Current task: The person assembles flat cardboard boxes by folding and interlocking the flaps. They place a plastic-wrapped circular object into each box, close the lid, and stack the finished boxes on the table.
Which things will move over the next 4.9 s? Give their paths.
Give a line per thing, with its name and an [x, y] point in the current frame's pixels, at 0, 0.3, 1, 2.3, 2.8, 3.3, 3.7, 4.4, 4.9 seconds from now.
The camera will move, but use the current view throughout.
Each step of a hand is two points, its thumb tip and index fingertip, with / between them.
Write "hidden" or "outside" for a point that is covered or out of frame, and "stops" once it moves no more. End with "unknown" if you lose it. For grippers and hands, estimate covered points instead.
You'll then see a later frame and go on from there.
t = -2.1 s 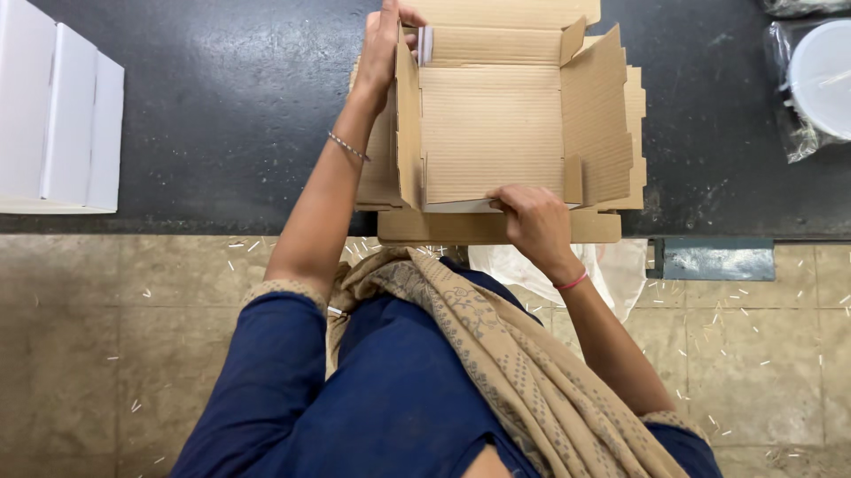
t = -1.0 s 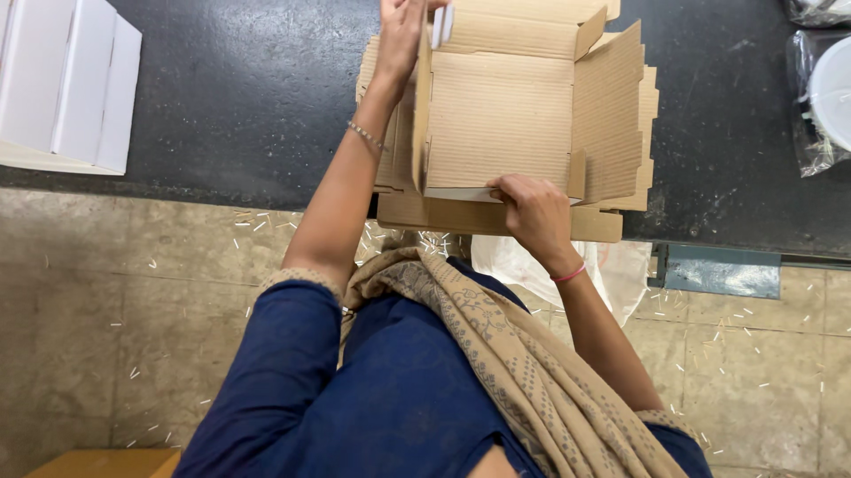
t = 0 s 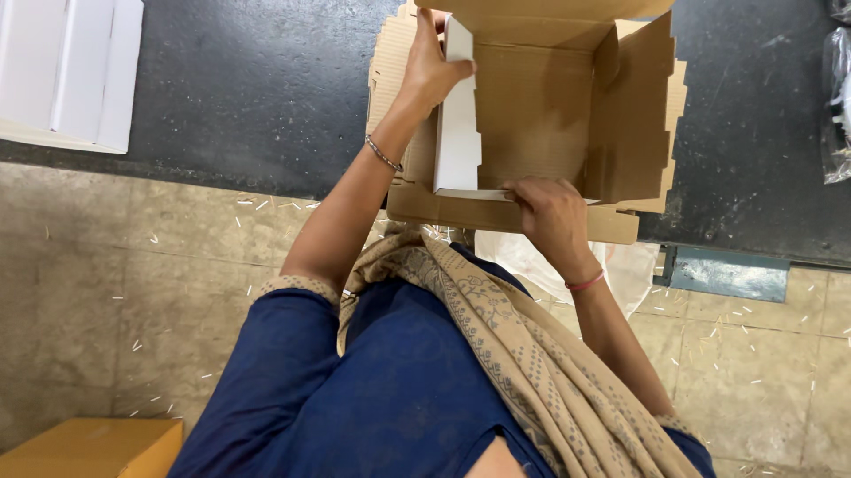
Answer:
white and brown cardboard box: [535, 113] [537, 108] [571, 77] [497, 88] [484, 70] [479, 73] [463, 79] [396, 32] [407, 27]
left hand: [477, 61]/[446, 10] [458, 53]/[434, 1] [546, 131]/[521, 118] [529, 197]/[496, 172] [491, 134]/[482, 116] [501, 143]/[499, 139] [508, 145]/[493, 148] [477, 53]/[465, 52] [479, 51]/[472, 45]
right hand: [517, 195]/[506, 188] [461, 176]/[485, 139] [550, 146]/[557, 140] [601, 145]/[570, 124] [581, 104]/[554, 92] [561, 132]/[536, 118] [525, 140]/[531, 128] [467, 176]/[494, 122] [473, 121]/[504, 72]

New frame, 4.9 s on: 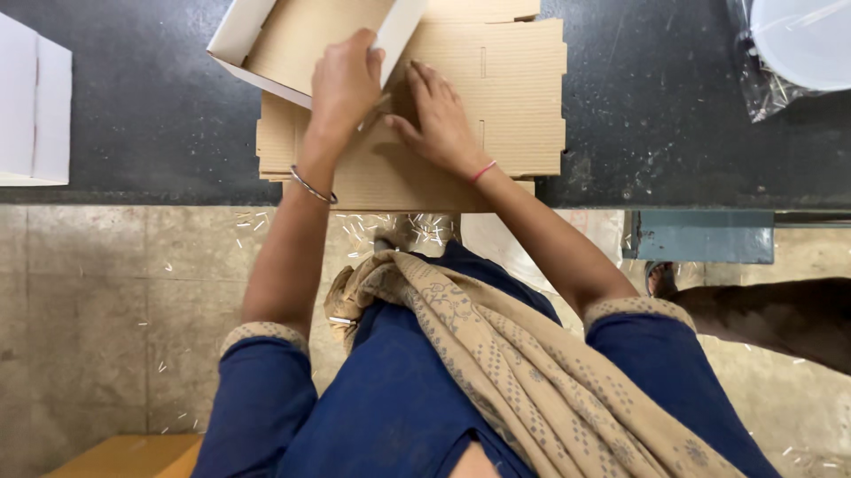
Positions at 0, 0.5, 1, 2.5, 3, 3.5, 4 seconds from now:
white and brown cardboard box: [316, 37] [303, 49] [287, 43] [442, 82] [442, 86] [443, 91] [449, 99]
plastic-wrapped round white light: [803, 32] [803, 32] [803, 32] [444, 79] [434, 93] [434, 93] hidden
left hand: [379, 47]/[373, 43] [367, 29]/[361, 21] [353, 39]/[349, 31] [299, 13]/[294, 0] unknown
right hand: [391, 115]/[410, 64] [382, 157]/[380, 154] [369, 281]/[349, 274] outside unknown

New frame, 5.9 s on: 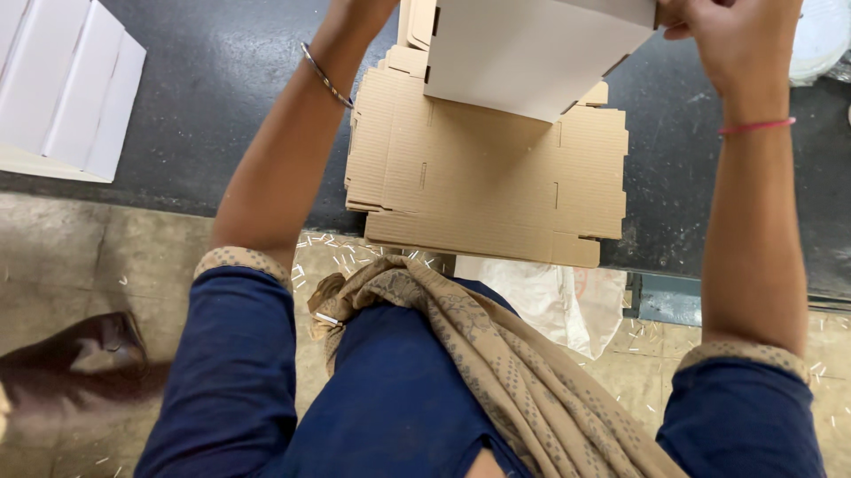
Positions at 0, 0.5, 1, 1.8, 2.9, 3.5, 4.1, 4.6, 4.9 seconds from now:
white and brown cardboard box: [532, 46] [527, 57] [547, 123] hidden hidden hidden hidden hidden hidden
white and brown cardboard box: [488, 166] [488, 166] [488, 166] [488, 166] [504, 163] [482, 165] [482, 163] [519, 133] [496, 151]
right hand: outside [650, 31]/[652, 29] [610, 130]/[571, 130] unknown

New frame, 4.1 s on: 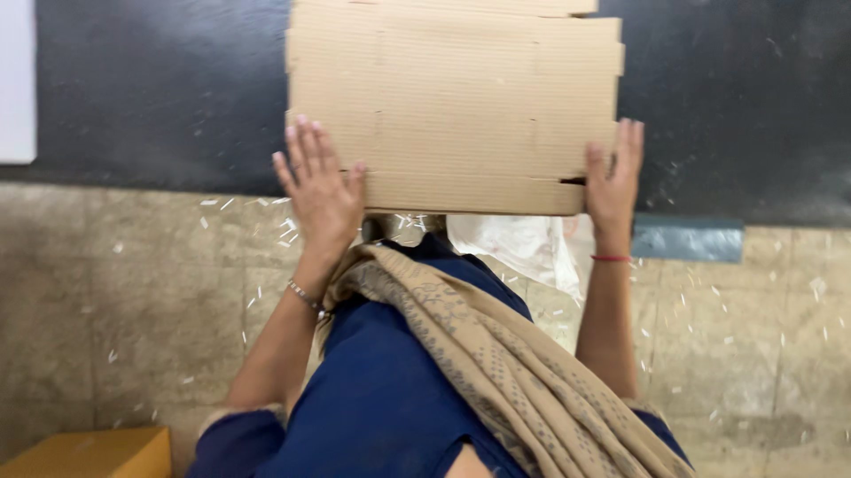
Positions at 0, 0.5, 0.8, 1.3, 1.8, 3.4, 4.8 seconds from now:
white and brown cardboard box: [455, 100] [495, 59] [468, 84] [448, 102] [460, 92] [444, 110] [458, 89]
left hand: [360, 160]/[313, 122] [332, 153]/[269, 127] [339, 145]/[342, 127] [445, 172]/[419, 122] [367, 7]/[365, 14] outside/[298, 1] outside
right hand: [595, 143]/[625, 121] [636, 141]/[658, 97] [603, 151]/[620, 112] [435, 162]/[471, 111] [558, 27]/[539, 26] [672, 52]/[611, 51] [466, 172]/[450, 163]

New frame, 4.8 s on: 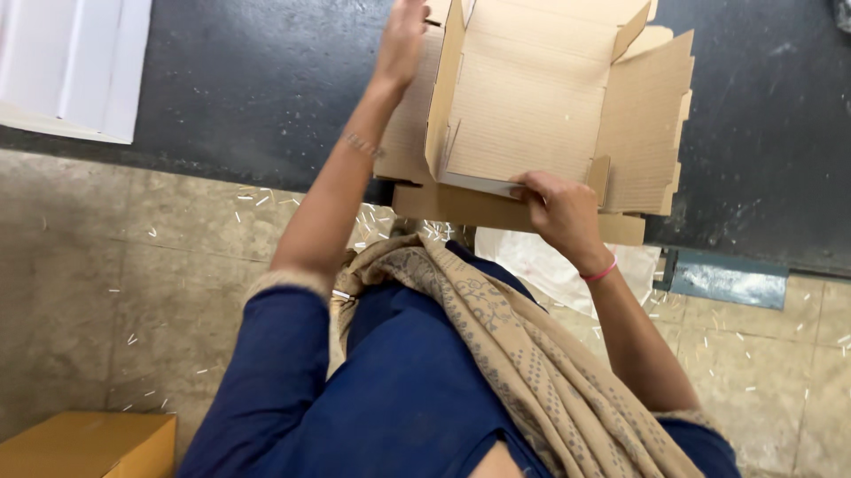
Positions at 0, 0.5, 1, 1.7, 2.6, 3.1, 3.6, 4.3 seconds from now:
white and brown cardboard box: [525, 113] [516, 119] [537, 115] [540, 117] [594, 91] [579, 86] [510, 101] [486, 95]
left hand: outside outside [477, 41]/[458, 11] [479, 65]/[459, 8] [559, 142]/[548, 104] [549, 134]/[524, 118] [480, 65]/[493, 38] [534, 197]/[524, 186]
right hand: [527, 192]/[512, 182] [518, 196]/[507, 189] [533, 194]/[523, 187] [530, 203]/[523, 197] [559, 145]/[566, 136] [558, 138]/[567, 149] [627, 156]/[603, 119] [618, 127]/[586, 125]

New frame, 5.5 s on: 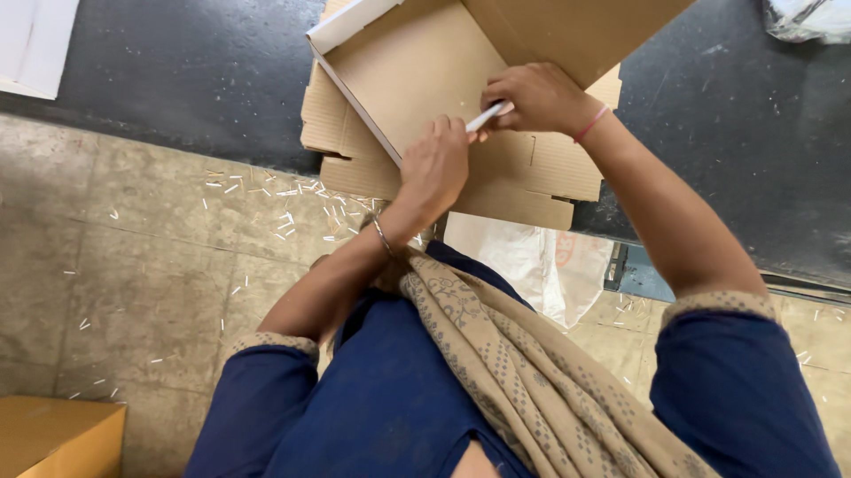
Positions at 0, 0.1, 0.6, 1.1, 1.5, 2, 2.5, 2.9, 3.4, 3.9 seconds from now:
white and brown cardboard box: [423, 73] [420, 72] [421, 75] [417, 81] [419, 84] [433, 79] [442, 72] [446, 63] [447, 69] [448, 74]
plastic-wrapped round white light: [808, 16] [808, 16] [808, 16] outside [780, 14] [706, 100] [644, 84] [454, 62] [455, 76] [455, 76]
plastic-wrapped round white light: hidden hidden hidden [835, 22] [788, 44] [672, 117] [677, 110] [684, 100] stops
left hand: [473, 137]/[456, 137] [472, 134]/[456, 136] [478, 173]/[468, 99] [450, 186]/[448, 151] [457, 183]/[457, 149] [475, 183]/[480, 136] [369, 108]/[359, 69] [342, 81]/[335, 55] unknown
right hand: [484, 134]/[491, 114] [482, 132]/[492, 114] [651, 11]/outside outside [726, 76]/[750, 49] [691, 160]/[715, 128] [706, 24]/outside [427, 120]/[431, 97] unknown

